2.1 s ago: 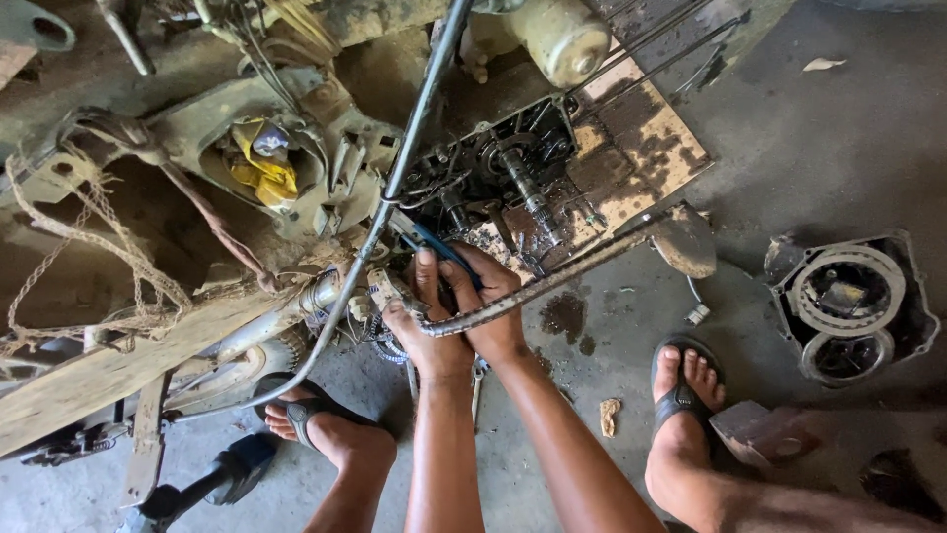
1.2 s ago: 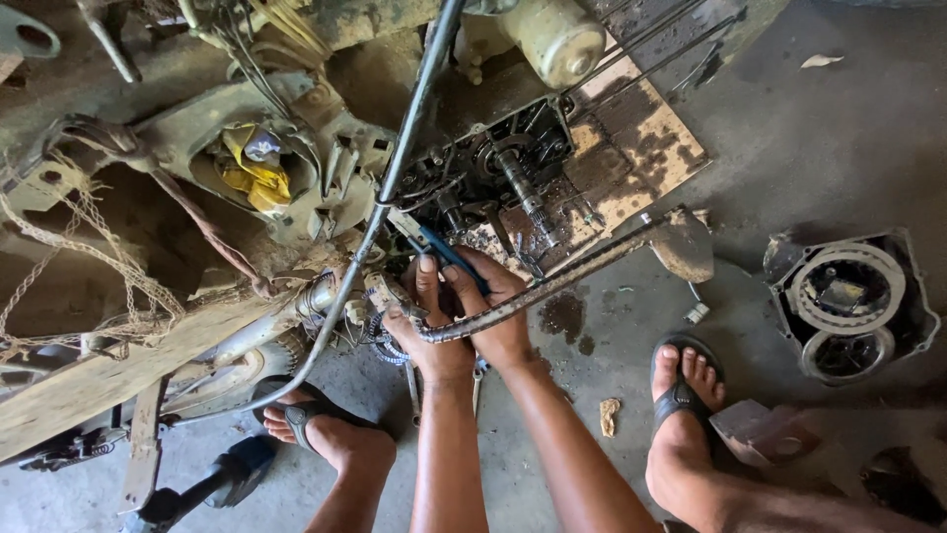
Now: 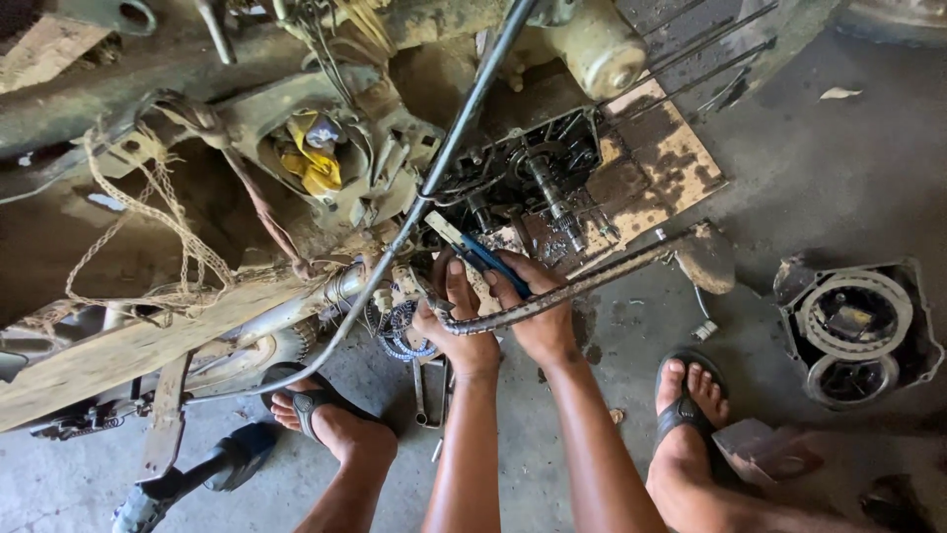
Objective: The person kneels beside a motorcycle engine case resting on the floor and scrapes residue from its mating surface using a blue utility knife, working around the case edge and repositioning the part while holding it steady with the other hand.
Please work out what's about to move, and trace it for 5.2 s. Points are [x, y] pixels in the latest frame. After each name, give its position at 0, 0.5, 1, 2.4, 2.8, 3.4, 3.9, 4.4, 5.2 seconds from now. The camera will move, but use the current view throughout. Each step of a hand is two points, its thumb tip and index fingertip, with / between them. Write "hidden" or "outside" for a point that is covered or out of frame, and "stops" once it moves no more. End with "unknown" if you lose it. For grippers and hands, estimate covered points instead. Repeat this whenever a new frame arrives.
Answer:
blue utility knife: [476, 253] [524, 272] [724, 331] [613, 243] [625, 253] [646, 196] [500, 85] [513, 90] [529, 203]
left hand: [454, 266]/[457, 253] [414, 315]/[414, 295] [422, 270]/[415, 252] [425, 229]/[406, 184] [392, 207]/[401, 193] [371, 207]/[377, 192] [368, 211]/[359, 204] [378, 213]/[366, 206] [428, 245]/[431, 217]
right hand: [494, 272]/[493, 259] [547, 290]/[544, 285] [749, 367]/[734, 319] [632, 277]/[635, 253] [643, 290]/[639, 271] [579, 192]/[578, 179] [432, 100]/[445, 83] [447, 93]/[460, 83] [526, 252]/[560, 205]

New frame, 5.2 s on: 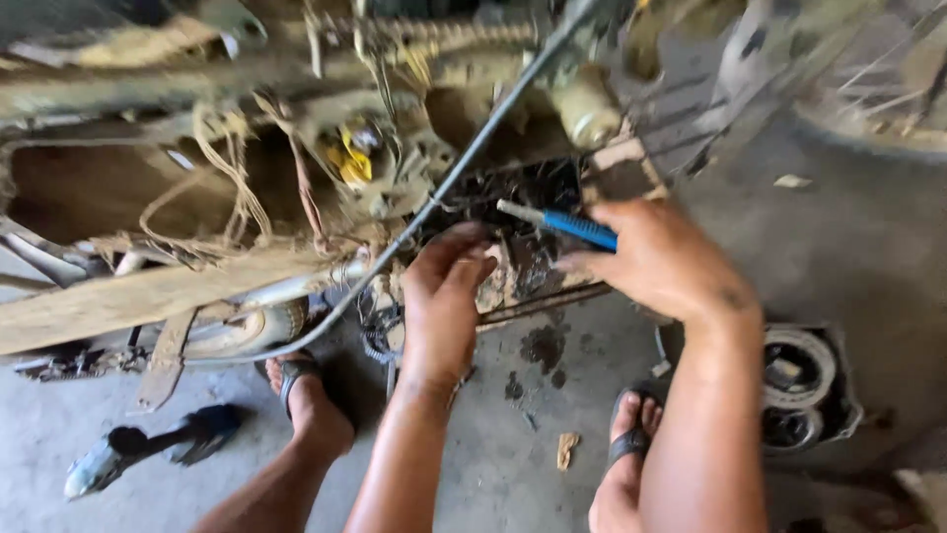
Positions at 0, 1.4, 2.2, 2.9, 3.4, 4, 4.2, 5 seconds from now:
blue utility knife: [565, 225] [517, 203] [510, 200] [491, 195] [482, 204] [497, 193] [482, 200] [502, 193]
left hand: [473, 251]/[477, 228] [533, 278]/[490, 212] [526, 275]/[472, 213] [526, 274]/[469, 213] [522, 271]/[501, 234] [530, 264]/[496, 215] [518, 272]/[492, 228] [534, 267]/[503, 221]
right hand: [559, 266]/[591, 230] [518, 221]/[529, 211] [515, 218]/[521, 211] [510, 215]/[504, 205] [507, 224]/[498, 212] [507, 209]/[512, 204] [506, 220]/[493, 215] [514, 211]/[518, 193]

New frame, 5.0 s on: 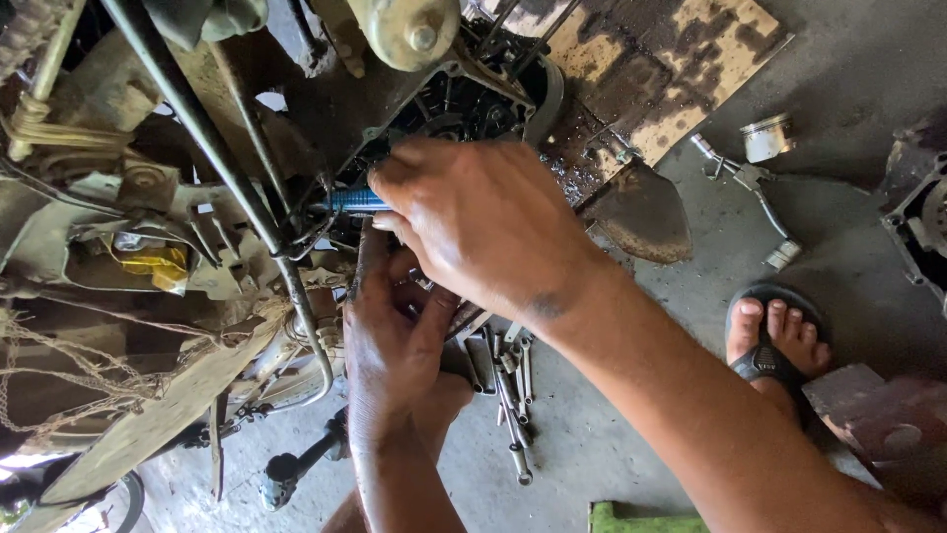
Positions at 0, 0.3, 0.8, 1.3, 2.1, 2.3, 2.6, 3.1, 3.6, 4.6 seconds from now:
blue utility knife: [358, 201] [359, 207] [354, 218] [378, 200] [360, 210] [359, 214] [353, 223] [374, 203] [357, 223] [360, 209]
left hand: [459, 268]/[405, 213] [457, 272]/[401, 213] [450, 272]/[428, 247] [458, 265]/[411, 217] [461, 270]/[416, 225] [459, 274]/[402, 228] [445, 278]/[429, 258] [474, 267]/[440, 235] [453, 274]/[430, 254] [465, 270]/[426, 232]
right hand: [387, 216]/[386, 181] [386, 227]/[389, 192] [390, 237]/[396, 229] [406, 224]/[409, 183] [400, 216]/[390, 200] [401, 219]/[404, 207] [387, 220]/[388, 224] [411, 213]/[415, 201] [406, 220]/[385, 215] [397, 219]/[397, 207]

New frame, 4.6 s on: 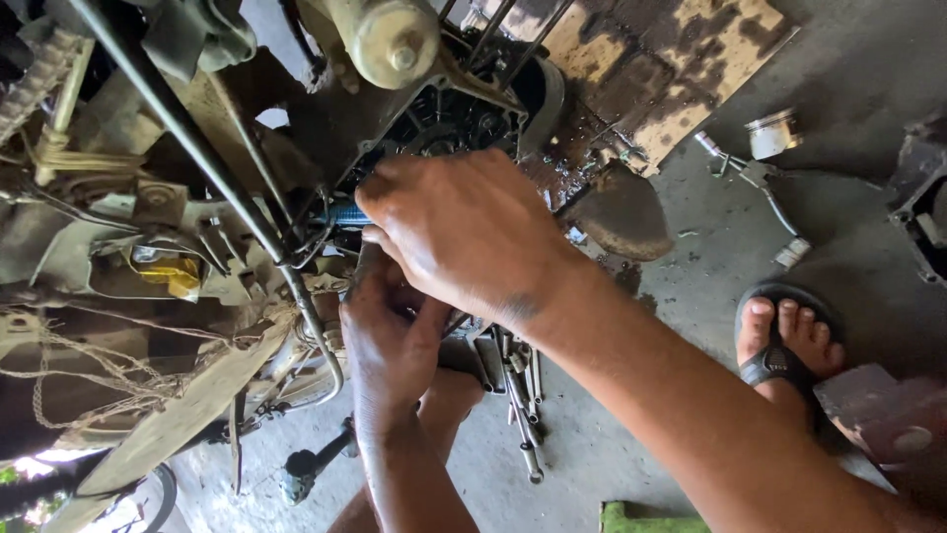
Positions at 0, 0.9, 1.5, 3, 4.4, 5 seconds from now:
blue utility knife: [351, 215] [341, 225] [306, 228] [336, 240] [375, 198] [360, 210]
left hand: [453, 273]/[417, 236] [442, 281]/[422, 263] [441, 272]/[408, 266] [427, 289]/[405, 266] [446, 262]/[436, 262] [441, 261]/[427, 251]
right hand: [386, 224]/[387, 213] [380, 229]/[375, 228] [369, 226]/[366, 222] [348, 263]/[334, 236] [401, 222]/[408, 187] [385, 232]/[391, 196]

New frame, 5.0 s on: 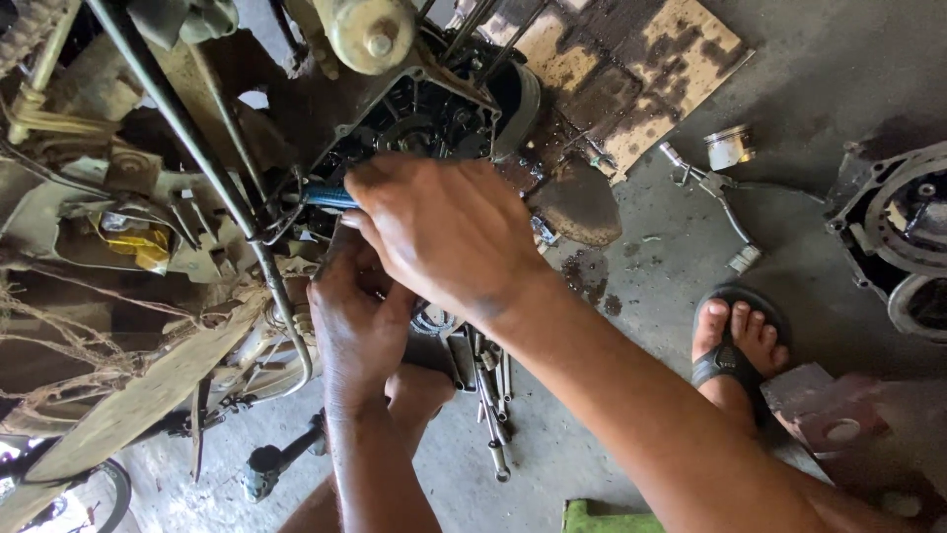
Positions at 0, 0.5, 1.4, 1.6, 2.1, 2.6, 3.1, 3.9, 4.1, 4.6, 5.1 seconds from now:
blue utility knife: [334, 195] [340, 191] [320, 212] [320, 212] [307, 219] [306, 213] [310, 217] [313, 213] [308, 220] [395, 232] [388, 277]
left hand: [412, 250]/[398, 240] [414, 250]/[395, 230] [412, 266]/[381, 246] [406, 268]/[373, 242] [391, 268]/[344, 225] [402, 270]/[367, 238] [409, 273]/[366, 247] [403, 273]/[353, 231] [400, 268]/[362, 240] [375, 265]/[378, 253] [325, 244]/[346, 240]
right hand: [358, 218]/[366, 185] [353, 214]/[366, 187] [332, 226]/[333, 196] [322, 229]/[322, 208] [317, 236]/[309, 208] [317, 231]/[309, 203] [325, 232]/[319, 203] [327, 225]/[316, 199] [313, 238]/[307, 212] [417, 251]/[400, 214] [400, 302]/[400, 262]

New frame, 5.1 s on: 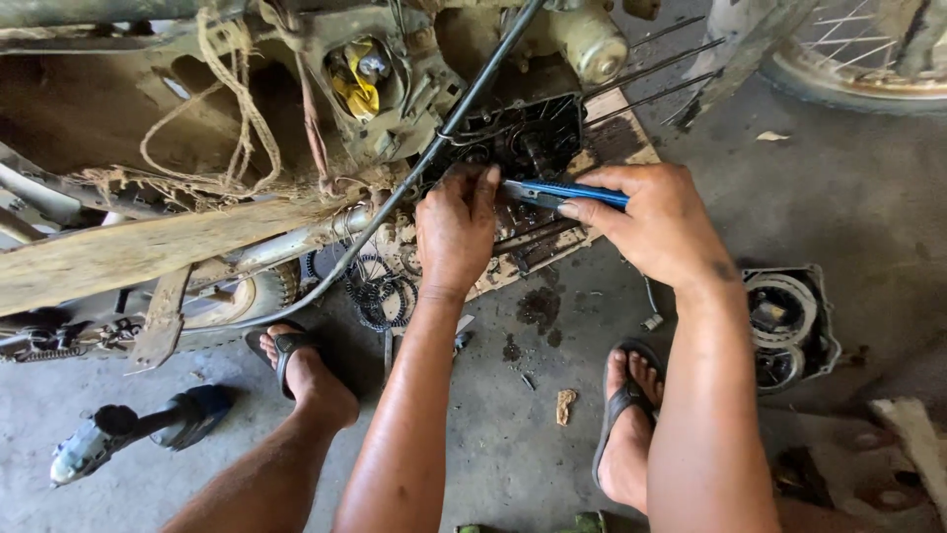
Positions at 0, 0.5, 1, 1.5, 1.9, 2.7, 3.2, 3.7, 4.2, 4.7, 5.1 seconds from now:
blue utility knife: [562, 194] [502, 172] [518, 153] [508, 145] stops
left hand: [494, 169]/[487, 181] [410, 247]/[417, 240] [492, 196]/[475, 182] [488, 150]/[503, 142] [478, 153]/[499, 141] [480, 148]/[505, 145] [477, 154]/[507, 147] [477, 156]/[496, 144] stops
right hand: [570, 209]/[572, 189] [517, 184]/[527, 168] [524, 169]/[523, 141] [512, 158]/[508, 132] [504, 159]/[508, 139] [508, 147]/[507, 129] [497, 154]/[501, 132] [502, 154]/[499, 137] [504, 153]/[509, 140] [509, 150]/[505, 140] [513, 153]/[506, 137]

